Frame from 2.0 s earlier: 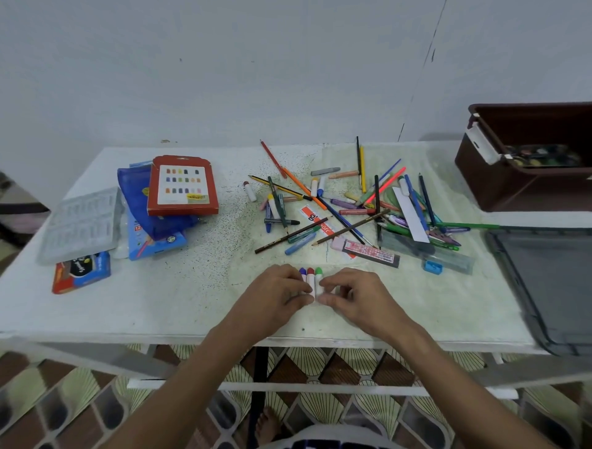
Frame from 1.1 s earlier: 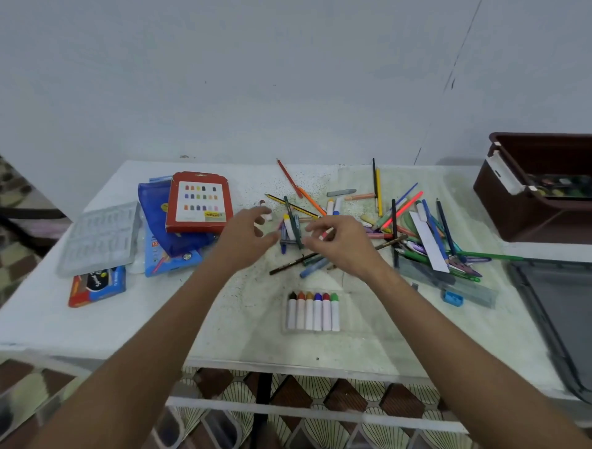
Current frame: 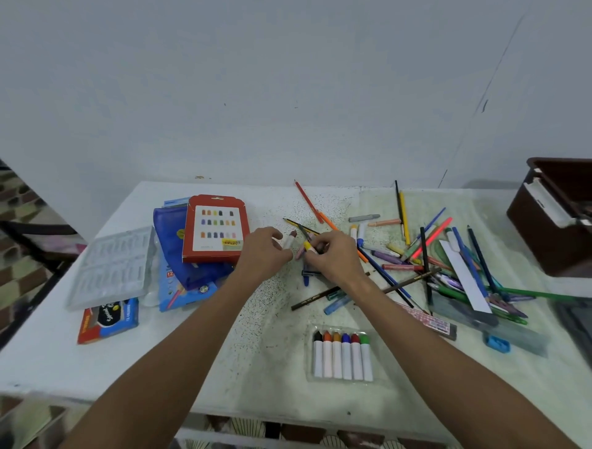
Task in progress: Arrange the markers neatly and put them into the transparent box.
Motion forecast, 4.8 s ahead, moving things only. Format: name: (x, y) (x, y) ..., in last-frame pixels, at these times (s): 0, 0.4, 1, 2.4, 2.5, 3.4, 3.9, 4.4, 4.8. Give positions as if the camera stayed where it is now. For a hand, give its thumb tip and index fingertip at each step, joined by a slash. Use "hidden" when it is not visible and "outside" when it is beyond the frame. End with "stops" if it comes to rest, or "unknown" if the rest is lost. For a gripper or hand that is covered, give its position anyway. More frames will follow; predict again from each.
white marker with brown cap: (289, 241) (308, 259) (369, 353) (374, 355) stops
white marker with yellow cap: (310, 250) (337, 264) (393, 354) (389, 357) (391, 351) stops
white marker with ochre cap: (353, 233) (353, 233) (353, 233) (353, 233) (353, 233) (350, 230) (365, 290) (395, 359) (398, 352)
white marker with blue cap: (362, 233) (362, 233) (362, 233) (362, 233) (362, 233) (365, 234) (398, 292) (412, 348) (403, 346)
left hand: (288, 251)/(280, 235) (313, 275)/(309, 264) (385, 360)/(376, 348) (377, 341)/(364, 313) (361, 297)/(352, 280) (351, 236)/(344, 232) (365, 302)/(362, 290) (401, 362)/(395, 347) (415, 358)/(407, 345)
right hand: (305, 252)/(309, 256) (334, 260)/(336, 256) (387, 354)/(386, 352) (385, 350)/(379, 328) (388, 308)/(379, 293) (368, 237)/(367, 229) (399, 301)/(399, 296) (410, 352)/(409, 340) (403, 343)/(400, 344)

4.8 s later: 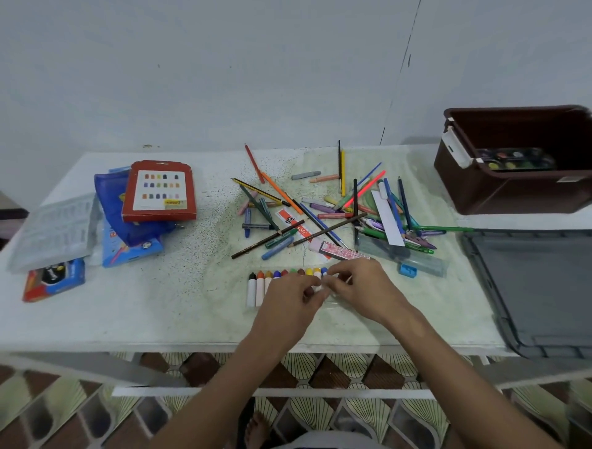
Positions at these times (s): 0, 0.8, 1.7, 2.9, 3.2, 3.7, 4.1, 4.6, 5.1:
white marker with dark green cap: hidden hidden hidden (387, 188) (387, 188) (387, 188) (384, 188) (380, 188) (363, 227)
white marker with white cap: hidden hidden hidden hidden hidden (404, 242) (404, 240) (406, 229) (363, 277)
red and white paper label strip: (388, 218) (388, 218) (387, 209) (410, 223) (367, 229) (340, 233) (327, 221) stops
left hand: (329, 284)/(326, 275) (326, 290)/(320, 271) (365, 224)/(367, 208) (389, 232)/(429, 223) (356, 220)/(372, 214) (338, 209)/(343, 209) (389, 196)/(386, 179) (385, 200)/(382, 182) (338, 290)/(332, 266)
right hand: (323, 274)/(323, 277) (330, 293)/(324, 277) (396, 227)/(401, 214) (432, 240)/(426, 230) (430, 240)/(426, 231) (407, 247)/(402, 234) (406, 243)/(404, 231) (409, 232)/(409, 228) (356, 278)/(359, 273)

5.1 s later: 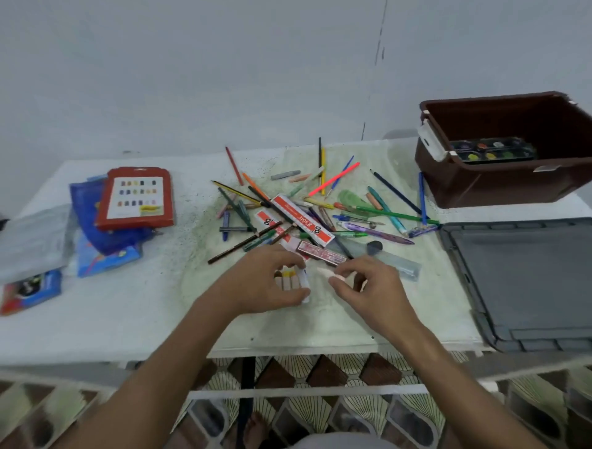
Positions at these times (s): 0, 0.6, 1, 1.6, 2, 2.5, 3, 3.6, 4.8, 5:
clear plastic marker tray: (291, 285) (298, 290) (299, 288) (272, 291) (247, 295) (234, 294) (230, 293) (233, 292) (234, 293) (245, 294)
white marker with red cap: hidden hidden hidden hidden (242, 292) (241, 290) (238, 288) (245, 287) (242, 288) (255, 289)
white marker with light green cap: hidden hidden hidden hidden (249, 292) (248, 290) (243, 288) (252, 286) (248, 288) (261, 289)
white marker with brown cap: hidden hidden hidden hidden (257, 290) (257, 289) (253, 286) (261, 284) (258, 287) (271, 288)
white marker with yellow cap: (287, 281) hidden hidden hidden (261, 291) hidden hidden hidden (259, 288) (273, 288)
white marker with ochre cap: (295, 280) hidden hidden hidden (267, 292) hidden hidden hidden hidden hidden
white marker with blue cap: (304, 282) hidden hidden hidden (279, 289) hidden hidden hidden hidden hidden
white marker with dark green cap: (338, 226) (312, 284) (313, 284) (293, 286) hidden hidden hidden hidden hidden hidden
white marker with white cap: (337, 278) (322, 285) (321, 283) (302, 284) hidden hidden hidden hidden hidden hidden
red, blue and black watercolor box: (31, 291) (31, 291) (31, 291) (31, 291) (31, 291) (29, 290) (99, 293) (138, 275) (139, 279) (157, 286)
translucent white slotted tray: (33, 244) (33, 244) (33, 244) (33, 244) (33, 244) (33, 244) (63, 259) (73, 265) (107, 231) (107, 231)
left hand: (310, 291)/(306, 267) (317, 297)/(309, 278) (315, 293)/(313, 275) (290, 294)/(289, 274) (177, 255)/(172, 241) (75, 285)/(15, 301) (126, 296)/(79, 302) (110, 282)/(64, 262) (129, 315)/(139, 258) (156, 309)/(158, 262)
right hand: (330, 278)/(332, 273) (320, 295)/(322, 284) (321, 291)/(318, 275) (299, 293)/(299, 277) (249, 310)/(254, 266) (232, 314)/(232, 265) (229, 312)/(230, 264) (230, 313)/(231, 264) (232, 314)/(234, 264) (244, 314)/(248, 267)

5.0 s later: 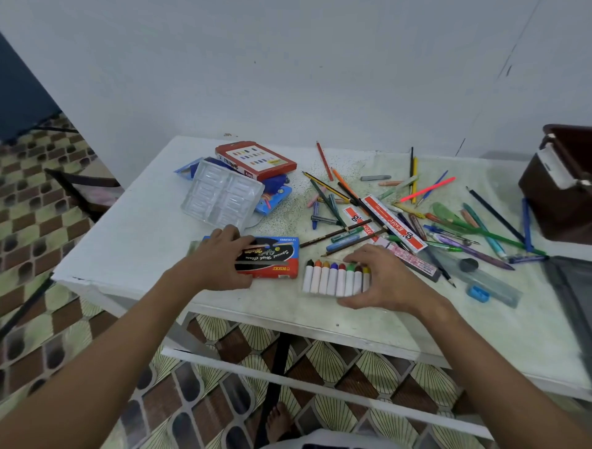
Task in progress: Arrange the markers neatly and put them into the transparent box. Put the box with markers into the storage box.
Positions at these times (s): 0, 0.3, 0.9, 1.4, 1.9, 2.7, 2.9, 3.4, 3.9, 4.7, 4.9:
clear plastic marker tray: (342, 280) (356, 265) (270, 254) (204, 256) (206, 278) (228, 274) (220, 277) (229, 267) hidden hidden hidden
white marker with red cap: (340, 280) (358, 265) hidden hidden (192, 278) (228, 273) (229, 274) hidden hidden hidden hidden
white marker with light green cap: (350, 280) (367, 266) hidden hidden (199, 278) (236, 272) (237, 273) hidden hidden hidden hidden
white marker with brown cap: (358, 281) (377, 267) hidden hidden (207, 277) hidden hidden hidden hidden hidden hidden
white marker with yellow cap: (366, 281) (385, 267) (280, 253) (210, 254) (216, 276) hidden hidden hidden hidden hidden hidden
white marker with ochre cap: hidden hidden (288, 253) (218, 253) (224, 275) hidden hidden hidden hidden hidden hidden
white marker with blue cap: hidden hidden (296, 251) (226, 251) (232, 274) hidden hidden hidden hidden hidden hidden
white marker with dark green cap: hidden hidden (303, 249) (234, 249) (240, 273) hidden hidden hidden hidden hidden hidden
white marker with white cap: hidden hidden hidden (242, 248) (248, 273) hidden hidden hidden hidden hidden hidden
red, blue and black watercolor box: (254, 256) (293, 262) (300, 271) (297, 262) (297, 264) (284, 263) (284, 264) (275, 261) (272, 253) (264, 225) (263, 226)
left hand: (254, 276)/(256, 236) (298, 285)/(296, 234) (261, 276)/(260, 223) (192, 282)/(192, 238) (197, 309)/(203, 255) (238, 295)/(232, 238) (206, 301)/(199, 246) (238, 287)/(228, 236) (232, 263)/(241, 243) (223, 209)/(228, 212) (224, 208)/(226, 214)
right hand: (337, 300)/(341, 257) (356, 288)/(358, 241) (277, 274)/(277, 214) (303, 282)/(298, 244) (300, 290)/(295, 240) (286, 286)/(288, 236) (295, 283)/(296, 236) (282, 281)/(286, 237) (282, 272)/(289, 235) (269, 255)/(288, 215) (267, 257)/(287, 215)

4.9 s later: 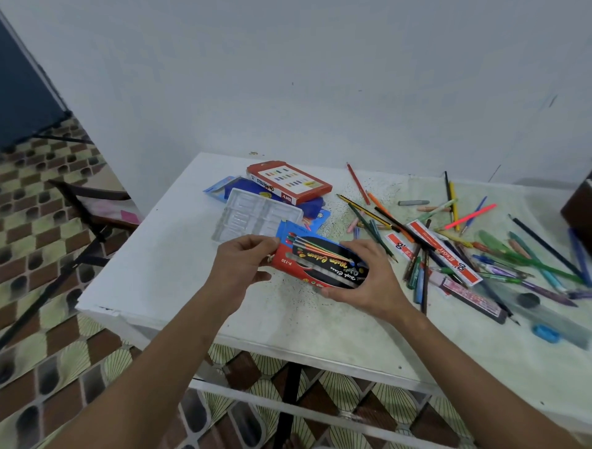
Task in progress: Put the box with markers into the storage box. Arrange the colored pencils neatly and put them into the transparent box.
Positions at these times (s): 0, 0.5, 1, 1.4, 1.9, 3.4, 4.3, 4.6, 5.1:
red, blue and black watercolor box: (321, 257) (347, 240) (516, 217) outside outside outside hidden hidden hidden
translucent white slotted tray: (256, 218) (256, 218) (256, 218) (256, 218) hidden hidden (266, 226) (257, 233) (335, 278)
left hand: (275, 236)/(275, 242) (303, 213)/(302, 212) (452, 185)/(455, 185) outside outside outside (260, 220)/(245, 196) (234, 232)/(216, 212) (310, 248)/(310, 232)
right hand: (322, 291)/(337, 243) (349, 269)/(365, 223) (510, 253)/(520, 204) outside outside outside (315, 220)/(313, 203) (287, 223)/(296, 212) (373, 286)/(373, 282)

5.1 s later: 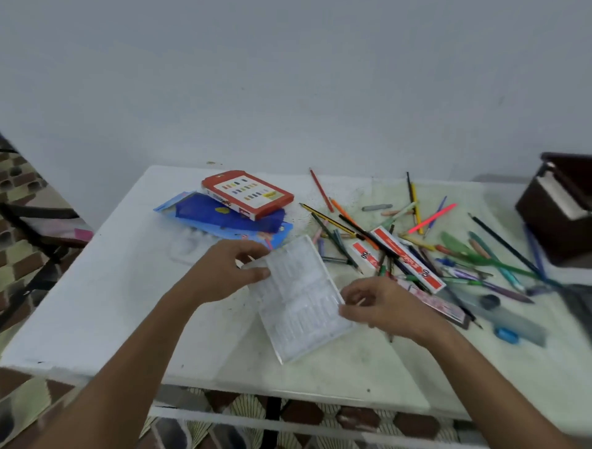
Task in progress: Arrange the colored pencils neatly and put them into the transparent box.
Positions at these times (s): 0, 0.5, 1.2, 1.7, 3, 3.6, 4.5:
translucent white slotted tray: (301, 298) (322, 344) (319, 321) stops
pink crayon: (317, 236) (317, 236) (317, 236) (316, 239) (276, 250) (283, 298) (286, 299)
blue crayon: (321, 248) (321, 248) (321, 248) (323, 258) (309, 232) (300, 283) (293, 296)
left hand: (270, 270)/(270, 252) (302, 287)/(303, 274) (298, 315)/(289, 271) (313, 234)/(308, 224) (269, 228)/(274, 227) (287, 274)/(280, 273) (287, 296)/(288, 278)
right hand: (337, 307)/(338, 301) (351, 327)/(350, 306) (330, 311)/(342, 273) (316, 251)/(335, 261) (313, 243)/(311, 238) (288, 281)/(301, 290) (289, 309)/(288, 281)

